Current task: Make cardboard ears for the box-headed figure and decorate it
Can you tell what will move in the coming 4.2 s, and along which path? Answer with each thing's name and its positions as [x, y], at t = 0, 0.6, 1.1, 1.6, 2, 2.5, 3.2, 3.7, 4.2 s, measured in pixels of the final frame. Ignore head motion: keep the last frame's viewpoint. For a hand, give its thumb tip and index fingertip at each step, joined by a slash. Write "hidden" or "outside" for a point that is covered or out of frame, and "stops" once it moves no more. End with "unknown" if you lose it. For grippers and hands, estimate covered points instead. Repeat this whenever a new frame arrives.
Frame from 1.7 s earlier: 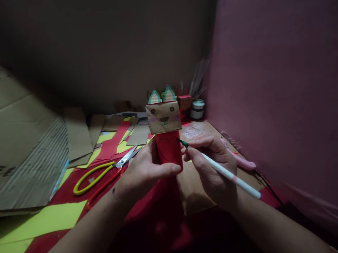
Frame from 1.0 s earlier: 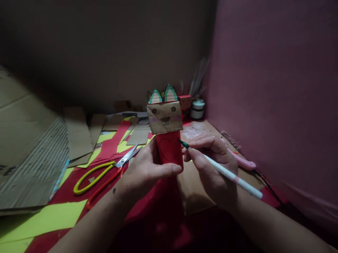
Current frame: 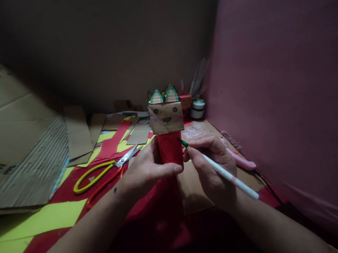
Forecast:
white marker with green tip: [219, 169] [217, 172] [218, 172] [218, 171] [219, 170] [218, 171] [217, 172] [214, 175] [215, 176]
right hand: [188, 151]/[189, 149] [186, 154]/[188, 153] [186, 154]/[187, 151] [187, 152]/[188, 150] [188, 152]/[190, 150] [188, 152]/[189, 149] [187, 152]/[188, 149] [184, 157]/[185, 154] [185, 157]/[186, 153]

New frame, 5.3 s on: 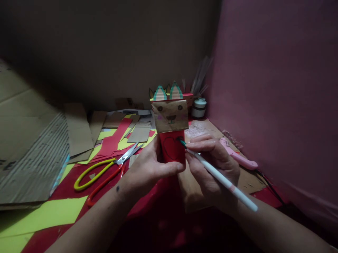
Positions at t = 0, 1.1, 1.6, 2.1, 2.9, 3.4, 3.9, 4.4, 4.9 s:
right hand: [188, 155]/[188, 151] [191, 153]/[191, 149] [192, 152]/[192, 149] [190, 156]/[190, 153] [187, 158]/[186, 154] [187, 159]/[186, 155] [188, 160]/[185, 155] [188, 163]/[183, 157] [189, 161]/[186, 154]

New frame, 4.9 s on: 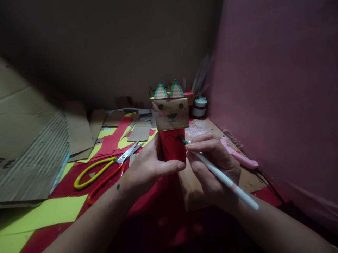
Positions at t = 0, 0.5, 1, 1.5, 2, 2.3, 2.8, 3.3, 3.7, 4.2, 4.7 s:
left hand: [185, 165]/[183, 134] [186, 166]/[182, 136] [186, 165]/[183, 134] [187, 164]/[182, 135] [187, 163]/[181, 138] [187, 164]/[181, 140] [187, 163]/[180, 140] [187, 162]/[181, 141] stops
right hand: [190, 159]/[187, 153] [190, 160]/[185, 156] [190, 161]/[185, 156] [189, 162]/[184, 158] [188, 155]/[191, 147] [187, 158]/[188, 153] stops

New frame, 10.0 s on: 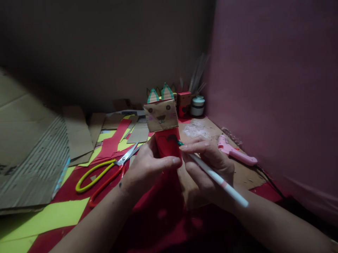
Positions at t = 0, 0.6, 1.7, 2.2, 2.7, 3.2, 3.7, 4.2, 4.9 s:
white marker with green tip: [212, 173] [216, 171] [211, 174] [211, 175] [218, 174] [221, 172] [221, 171] [221, 174] [221, 171]
right hand: [186, 161]/[181, 155] [187, 154]/[187, 146] [183, 159]/[181, 155] [183, 158]/[181, 155] [185, 156]/[183, 154] [185, 154]/[186, 153] stops

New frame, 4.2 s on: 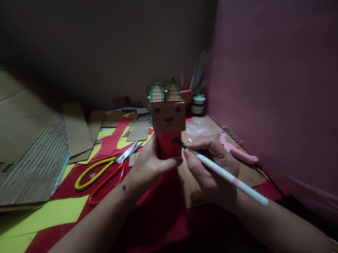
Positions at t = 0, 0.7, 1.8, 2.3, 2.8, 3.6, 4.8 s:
cardboard cat figure with red body and green-edged ears: [168, 129] [169, 129] [167, 129] [144, 123] [133, 129] stops
white marker with green tip: [223, 173] [223, 170] [225, 169] [195, 135] [180, 139] [179, 141] [180, 146]
left hand: [182, 161]/[176, 139] [182, 160]/[176, 139] [182, 158]/[180, 138] [162, 148]/[160, 135] [153, 151]/[150, 138] [154, 149]/[150, 137] [155, 151]/[152, 136]
right hand: [185, 154]/[187, 153] [186, 152]/[187, 151] [187, 153]/[189, 150] [161, 132]/[161, 131] [151, 136]/[152, 137] [149, 138]/[150, 137] [150, 140]/[150, 139]

